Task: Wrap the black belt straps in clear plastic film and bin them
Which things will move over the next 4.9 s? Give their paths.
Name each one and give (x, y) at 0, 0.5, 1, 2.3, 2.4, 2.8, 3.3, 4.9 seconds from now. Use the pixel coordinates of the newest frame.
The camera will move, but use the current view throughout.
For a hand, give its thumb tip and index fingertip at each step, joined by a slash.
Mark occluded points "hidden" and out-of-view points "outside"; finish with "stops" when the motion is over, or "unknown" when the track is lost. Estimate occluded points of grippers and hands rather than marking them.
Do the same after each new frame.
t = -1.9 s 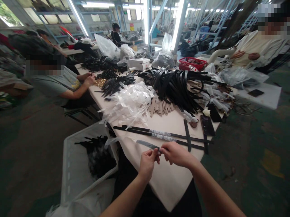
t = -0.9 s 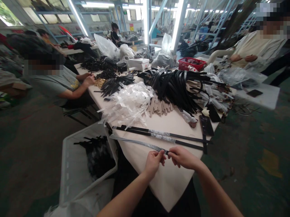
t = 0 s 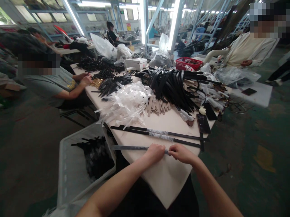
black belt strap: (167, 153) (167, 149) (159, 139) (153, 139) (155, 140) (156, 135) (157, 134) (156, 138)
clear plastic sleeve: (140, 148) (152, 148) (177, 138) (166, 145) (165, 144) (172, 137) (162, 134) (162, 139)
left hand: (162, 151)/(162, 152) (165, 151)/(166, 147) (124, 145)/(126, 141) (125, 132)/(122, 127) (149, 140)/(148, 133) (170, 140)/(169, 139) (153, 139)/(155, 129) (144, 106)/(142, 105)
right hand: (170, 153)/(172, 158) (174, 151)/(178, 156) (198, 142)/(200, 145) (184, 152)/(184, 150) (185, 152)/(184, 152) (193, 141)/(192, 142) (177, 141)/(175, 132) unknown

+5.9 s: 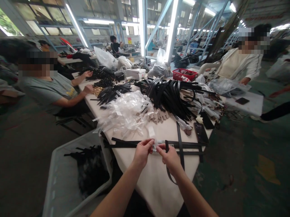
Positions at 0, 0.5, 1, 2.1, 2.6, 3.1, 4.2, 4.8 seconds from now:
black belt strap: (174, 181) (179, 192) (181, 190) (185, 185) (180, 184) (176, 183) (188, 190) (215, 193)
clear plastic sleeve: (152, 136) (155, 147) (157, 147) (153, 143) (145, 145) (147, 142) (148, 145) (178, 160)
left hand: (154, 141)/(154, 141) (161, 155)/(161, 159) (161, 154)/(161, 156) (158, 148)/(159, 152) (150, 149)/(153, 152) (154, 155)/(156, 166) (165, 160)/(166, 173) (186, 177)/(186, 168)
right hand: (157, 148)/(157, 148) (162, 157)/(163, 163) (168, 155)/(165, 161) (162, 159)/(158, 166) (159, 166)/(159, 172) (161, 165)/(161, 174) (180, 178)/(179, 187) (203, 181)/(200, 185)

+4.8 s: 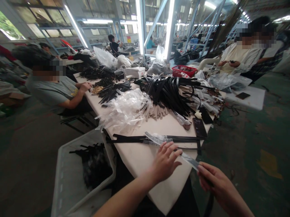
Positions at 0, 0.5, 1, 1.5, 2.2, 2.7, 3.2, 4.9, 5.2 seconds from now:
black belt strap: (208, 179) (200, 163) (179, 173) (167, 166) (163, 160) (164, 159) (157, 151) (146, 140) (149, 146)
clear plastic sleeve: (174, 151) (161, 151) (141, 155) (130, 151) (135, 154) (154, 158) (172, 153) (163, 140) (158, 146)
left hand: (181, 166)/(181, 157) (181, 163)/(177, 152) (168, 166)/(168, 166) (164, 163)/(162, 163) (159, 157)/(158, 157) (163, 159)/(163, 156) (134, 153)/(134, 146) unknown
right hand: (196, 169)/(195, 173) (195, 161)/(196, 169) (181, 174)/(183, 181) (170, 168)/(172, 175) (169, 162)/(172, 168) (169, 161)/(172, 168) (186, 157)/(190, 163) (187, 140)/(187, 142) (182, 146)/(182, 148)

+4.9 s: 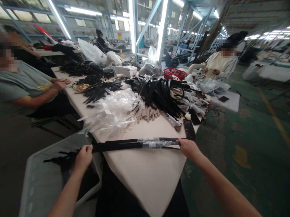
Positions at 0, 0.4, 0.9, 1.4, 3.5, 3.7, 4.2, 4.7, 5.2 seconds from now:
black belt strap: (138, 145) (142, 151) (145, 149) (146, 138) (146, 142) stops
clear plastic sleeve: (156, 143) (151, 151) (157, 147) (153, 137) (153, 144) stops
clear plastic sleeve: hidden hidden hidden hidden (145, 103) (157, 115) (157, 145) (157, 150) (157, 150)
right hand: (179, 143)/(180, 144) (175, 149)/(175, 151) (185, 147)/(184, 139) (168, 139)/(164, 132) (174, 143)/(176, 144) (166, 133)/(163, 135) (157, 142)/(158, 144) (166, 141)/(164, 140) (170, 139)/(168, 140)

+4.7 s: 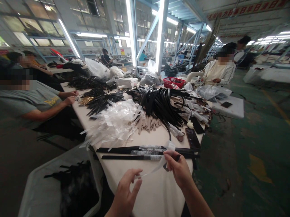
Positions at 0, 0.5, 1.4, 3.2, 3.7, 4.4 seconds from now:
black belt strap: (170, 139) (171, 141) (170, 139) (177, 153) (172, 157) (168, 154)
clear plastic sleeve: (158, 166) (157, 165) (162, 161) (149, 144) (149, 146) (153, 152)
left hand: (141, 180)/(142, 174) (141, 183)/(140, 182) (159, 169)/(156, 173) unknown
right hand: (167, 155)/(165, 154) (171, 153)/(169, 153) (165, 156)/(165, 157) (191, 160)/(190, 163) (180, 170)/(180, 177) (172, 172)/(171, 179)

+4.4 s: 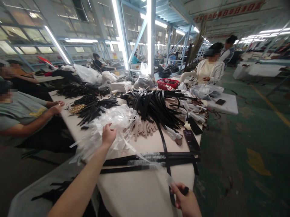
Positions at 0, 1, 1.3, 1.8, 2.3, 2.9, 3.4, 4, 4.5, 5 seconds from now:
black belt strap: (168, 163) (169, 165) (171, 172) (173, 172) (175, 179) (178, 198) (178, 212) outside outside outside
clear plastic sleeve: (152, 163) (149, 165) (141, 161) (145, 163) (140, 164) (138, 174) (139, 174) (140, 187) (142, 186) (136, 183)
left hand: (116, 130)/(113, 126) (160, 183)/(160, 188) (155, 171)/(154, 175) (160, 171)/(159, 179) (147, 175)/(146, 182) (144, 182)/(147, 198) (139, 181)/(144, 195) (158, 208)/outside (160, 207)/outside (161, 207)/outside
right hand: (174, 185)/(173, 192) (163, 189)/(167, 191) (173, 190)/(165, 192) (163, 179)/(159, 188) (156, 195)/(157, 197) (165, 202)/(166, 214) (167, 211)/outside (164, 212)/outside outside outside

